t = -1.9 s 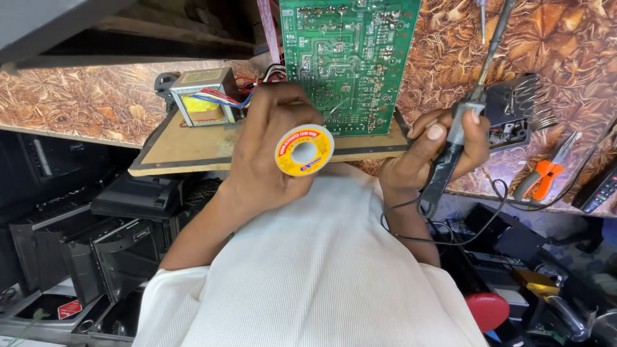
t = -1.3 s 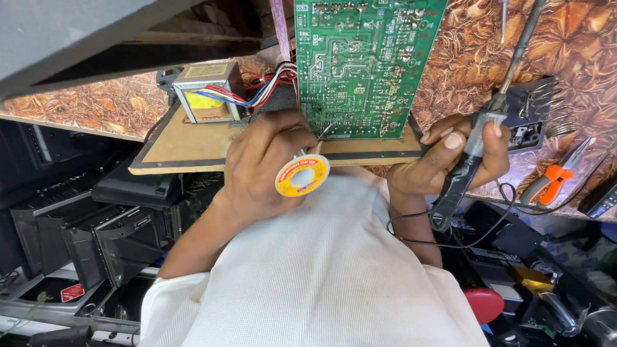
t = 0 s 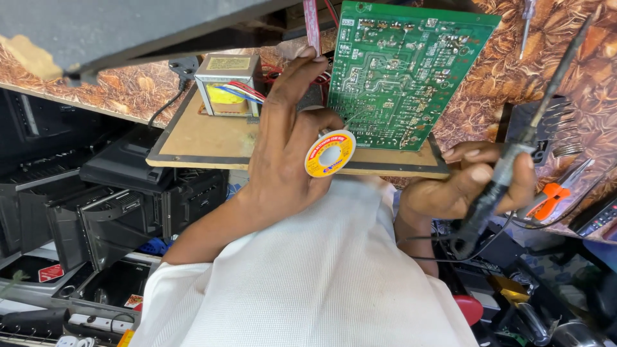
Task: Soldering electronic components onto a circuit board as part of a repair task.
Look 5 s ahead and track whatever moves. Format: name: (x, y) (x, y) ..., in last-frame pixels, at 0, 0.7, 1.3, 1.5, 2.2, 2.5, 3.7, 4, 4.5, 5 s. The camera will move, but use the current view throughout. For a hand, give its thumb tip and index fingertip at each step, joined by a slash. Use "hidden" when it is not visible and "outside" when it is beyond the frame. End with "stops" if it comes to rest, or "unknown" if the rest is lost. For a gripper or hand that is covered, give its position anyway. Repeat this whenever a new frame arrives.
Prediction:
solder wire spool with yellow label: (329, 153) (338, 154) (340, 153) stops
soldering iron with taped handle: (509, 162) (493, 183) (482, 172) (483, 174) (479, 176) (471, 182) (482, 173) (481, 173) (495, 175) (462, 192)
left hand: (329, 134)/(336, 123) (338, 130)/(334, 123) (339, 129)/(335, 124) (339, 129)/(336, 122) (337, 125)/(338, 121) (338, 125)/(338, 120) (339, 126)/(339, 120) (337, 126)/(338, 122) (333, 126)/(338, 120) (332, 124)/(338, 118)
right hand: (487, 173)/(518, 159) (518, 199)/(509, 179) (505, 178)/(490, 164) (501, 181)/(490, 169) (498, 187)/(486, 174) (484, 196)/(486, 181) (498, 181)/(491, 170) (498, 182)/(492, 171) (516, 185)/(507, 168) (476, 210)/(477, 191)

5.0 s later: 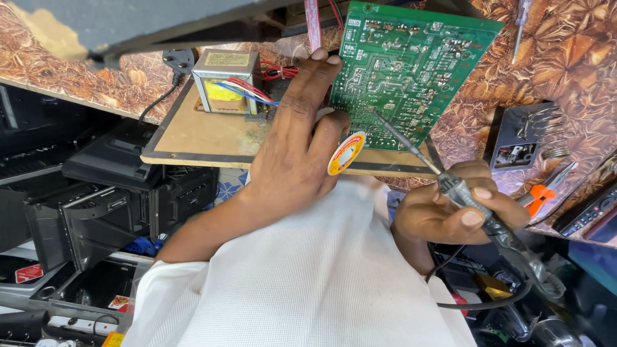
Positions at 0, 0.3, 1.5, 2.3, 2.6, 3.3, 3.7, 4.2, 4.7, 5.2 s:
soldering iron with taped handle: (463, 197) (462, 195) (449, 199) (448, 198) (448, 198) (447, 200) (447, 199) (444, 205) (440, 203) (434, 204)
right hand: (477, 214)/(477, 195) (477, 210)/(476, 196) (463, 219)/(470, 200) (463, 221)/(470, 199) (461, 219)/(466, 200) (461, 220)/(465, 200) (461, 219)/(462, 200) (459, 227)/(460, 206) (454, 224)/(462, 201) (449, 226)/(444, 205)

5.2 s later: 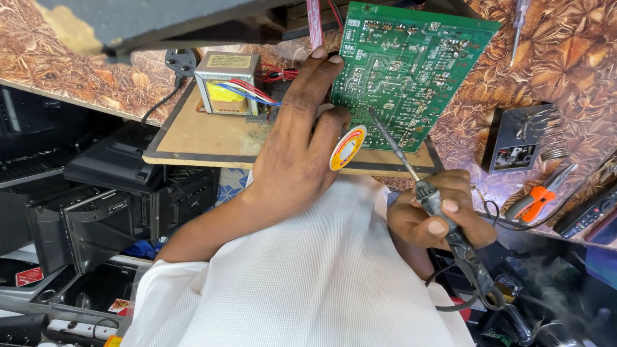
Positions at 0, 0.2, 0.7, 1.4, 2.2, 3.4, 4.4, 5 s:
solder wire spool with yellow label: (346, 147) (345, 147) (346, 148) (345, 146) (342, 146) (311, 146) (367, 139) (373, 137)
soldering iron with taped handle: (432, 204) (431, 204) (432, 204) (426, 205) (427, 204) (450, 206) (462, 203) (460, 200)
left hand: (335, 120)/(341, 117) (335, 119)/(341, 117) (341, 120)/(343, 118) (344, 118)/(343, 116) (340, 122)/(340, 117) (325, 129)/(329, 116) (350, 124)/(366, 117) (374, 110)/(367, 117)
right hand: (447, 225)/(442, 205) (441, 223)/(453, 207) (443, 225)/(451, 206) (437, 218)/(447, 209) (438, 223)/(447, 213) (464, 231)/(470, 206) (478, 223)/(478, 204) (477, 218)/(475, 200)

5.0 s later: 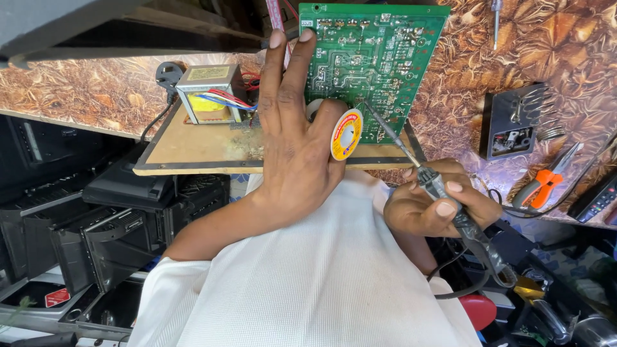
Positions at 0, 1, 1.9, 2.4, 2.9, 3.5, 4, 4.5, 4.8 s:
solder wire spool with yellow label: (344, 134) (345, 133) (326, 142) (273, 126) (331, 136) (339, 134) stops
left hand: (341, 108)/(338, 115) (337, 106)/(336, 116) (328, 120)/(333, 112) (309, 115)/(295, 105) (331, 117)/(334, 110) (342, 106)/(337, 107) (341, 102)/(339, 106) stops
right hand: (453, 205)/(453, 188) (452, 203)/(454, 187) (452, 202)/(456, 186) (456, 205)/(457, 188) (444, 200)/(440, 186) (447, 206)/(453, 192) (444, 208)/(451, 194) stops

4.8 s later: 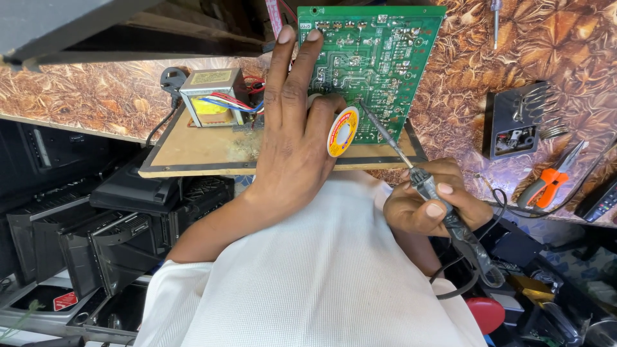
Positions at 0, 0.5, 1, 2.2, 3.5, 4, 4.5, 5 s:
solder wire spool with yellow label: (340, 131) (335, 133) (332, 132) (338, 130) (310, 139) (334, 133) (333, 132) (285, 142)
left hand: (340, 100)/(338, 104) (335, 112)/(335, 108) (331, 116)/(328, 114) (344, 111)/(338, 109) (315, 131)/(321, 109) (332, 128)/(335, 104) (326, 134)/(334, 96) (327, 134)/(309, 127)
right hand: (441, 203)/(452, 190) (442, 202)/(454, 190) (443, 203)/(452, 191) (433, 207)/(443, 192) (437, 202)/(450, 192) (431, 202)/(440, 190) (433, 198)/(442, 192) (435, 200)/(443, 185)

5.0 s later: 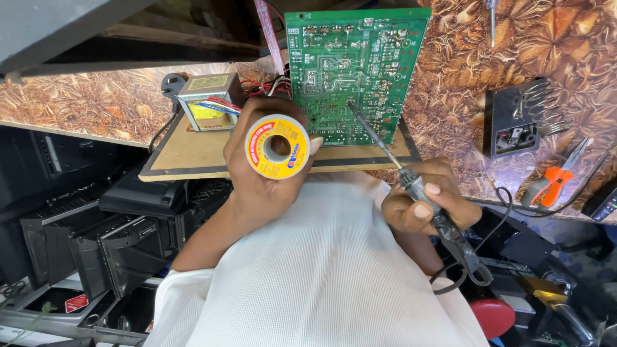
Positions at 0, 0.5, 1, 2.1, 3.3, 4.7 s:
solder wire spool with yellow label: (278, 147) (319, 188) (326, 191) (273, 149) (287, 149) (290, 147)
soldering iron with taped handle: (415, 188) (455, 200) (406, 201) (466, 200) (427, 184) (423, 188)
left hand: (318, 138)/(301, 131) (336, 183)/(344, 174) (338, 187)/(348, 174) (317, 124)/(309, 133) (325, 129)/(313, 133) (326, 127)/(316, 131)
right hand: (429, 202)/(438, 186) (428, 213)/(438, 198) (373, 202)/(363, 188) (454, 230)/(478, 205) (443, 200)/(446, 188) (436, 196)/(438, 191)

